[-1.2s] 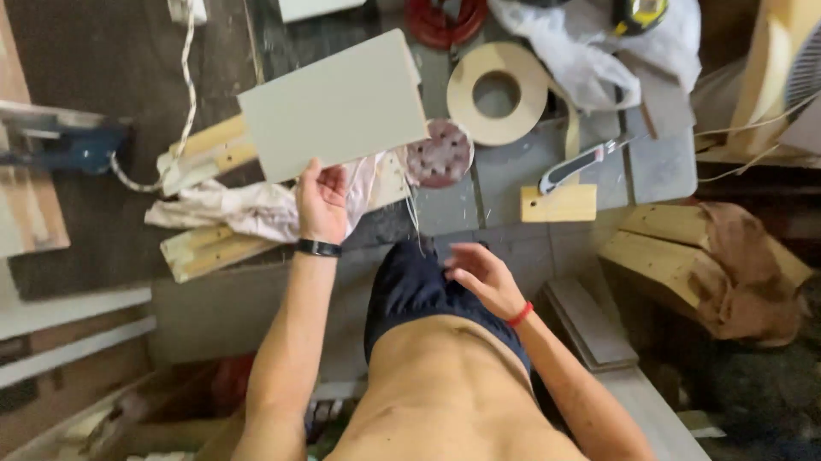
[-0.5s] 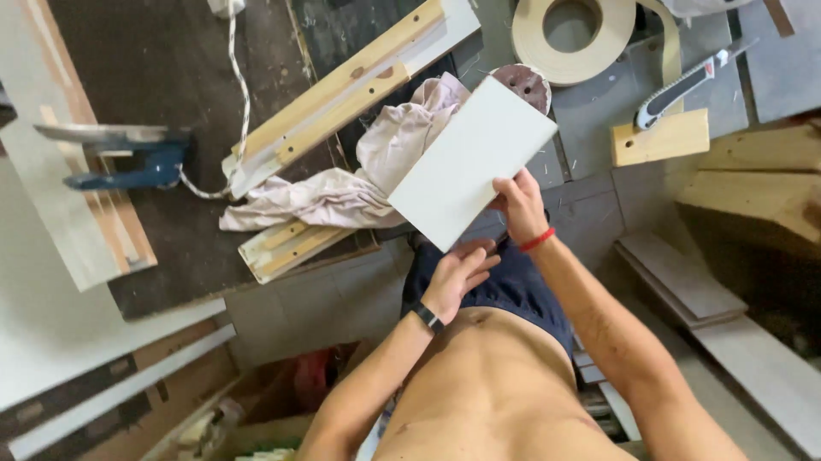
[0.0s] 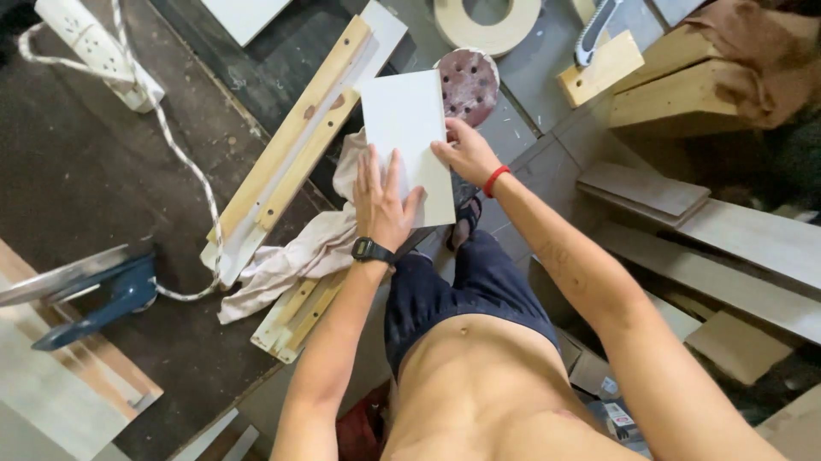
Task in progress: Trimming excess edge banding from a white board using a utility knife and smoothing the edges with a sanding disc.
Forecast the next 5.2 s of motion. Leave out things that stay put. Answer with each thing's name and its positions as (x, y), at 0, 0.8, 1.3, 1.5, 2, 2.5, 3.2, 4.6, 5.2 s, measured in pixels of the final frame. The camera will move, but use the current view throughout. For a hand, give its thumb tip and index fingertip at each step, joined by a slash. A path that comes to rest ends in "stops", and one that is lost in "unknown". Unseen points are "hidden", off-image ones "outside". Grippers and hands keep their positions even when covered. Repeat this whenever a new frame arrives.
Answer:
white rectangular board: (407, 147) (409, 137) (415, 142) (421, 144) (423, 154) (425, 159) (429, 167) (421, 136) (415, 141)
silver and black utility knife: (599, 23) (620, 93) (498, 252) (498, 239) (495, 236) (504, 236) (500, 239) (486, 108) hidden
left hand: (419, 187)/(396, 152) (426, 179)/(395, 140) (414, 164)/(383, 135) (412, 164)/(385, 136) (412, 166)/(388, 137) (414, 167)/(393, 137) (414, 169)/(388, 139) (417, 162)/(390, 129) (414, 167)/(381, 133)
right hand: (434, 146)/(437, 125) (633, 38)/(635, 37) (485, 252)/(488, 235) (483, 239)/(479, 228) (478, 229)/(477, 223) (485, 231)/(485, 225) (479, 233)/(480, 229) (475, 109)/(479, 100) unknown

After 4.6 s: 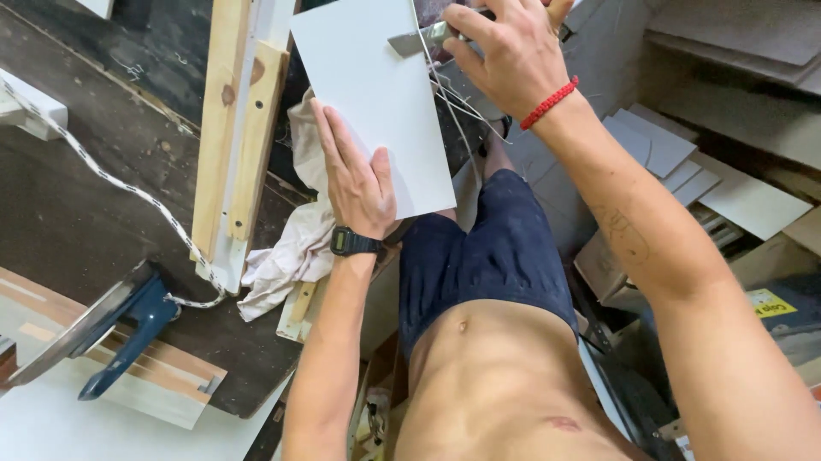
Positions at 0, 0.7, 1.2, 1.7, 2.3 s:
white rectangular board: (373, 106) (370, 114) (384, 117) (391, 121) (393, 134)
silver and black utility knife: (468, 26) hidden hidden (512, 240) (494, 222)

